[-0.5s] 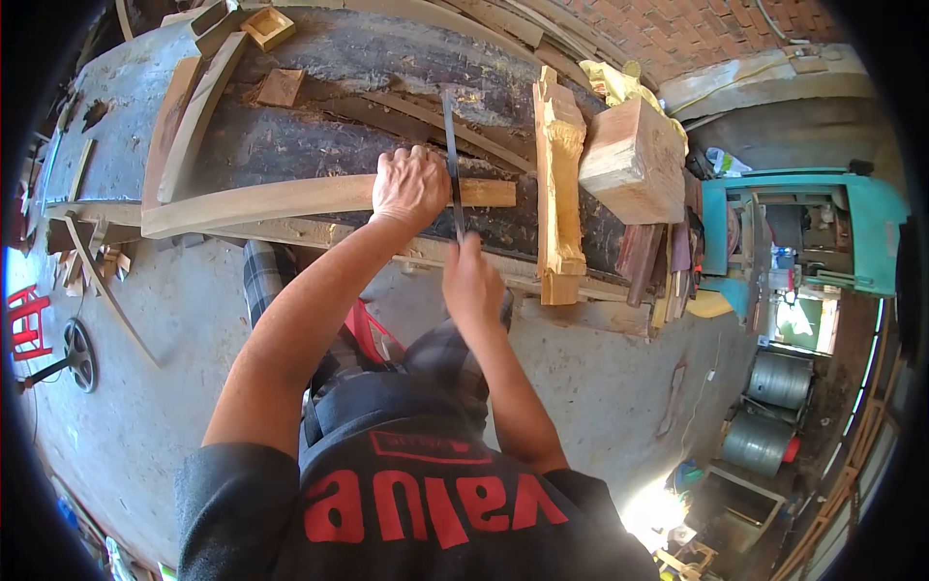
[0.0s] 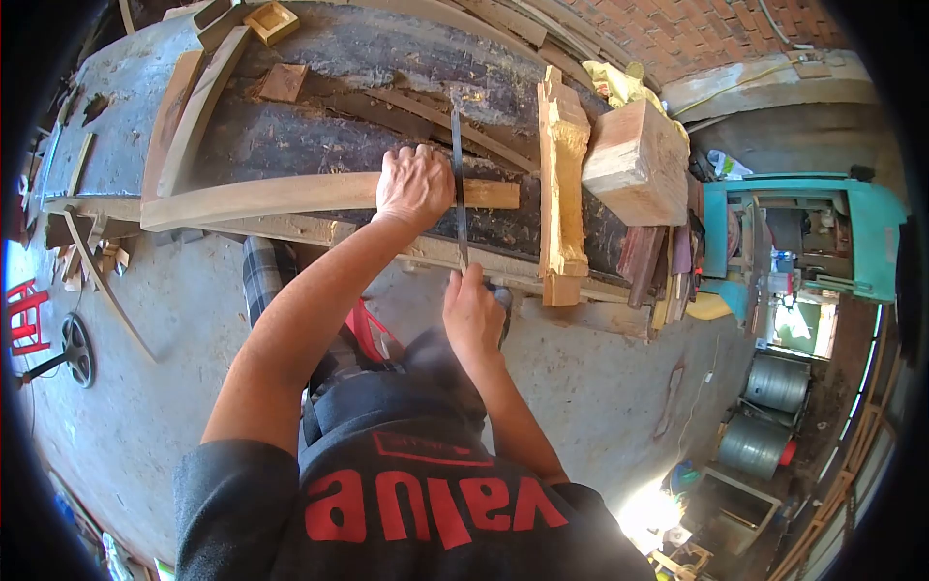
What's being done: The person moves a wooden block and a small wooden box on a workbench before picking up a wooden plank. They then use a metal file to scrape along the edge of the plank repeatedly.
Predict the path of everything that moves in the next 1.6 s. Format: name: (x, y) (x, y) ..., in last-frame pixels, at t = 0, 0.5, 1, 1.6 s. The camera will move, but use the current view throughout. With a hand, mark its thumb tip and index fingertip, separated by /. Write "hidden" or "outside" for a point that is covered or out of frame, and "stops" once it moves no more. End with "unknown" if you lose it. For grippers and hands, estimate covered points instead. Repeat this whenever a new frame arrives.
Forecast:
long flat metal file: (459, 183) (457, 149) (458, 151) (460, 171)
right hand: (453, 275)/(467, 282) (455, 233)/(467, 237) (451, 227)/(465, 228) (455, 261)/(467, 265)

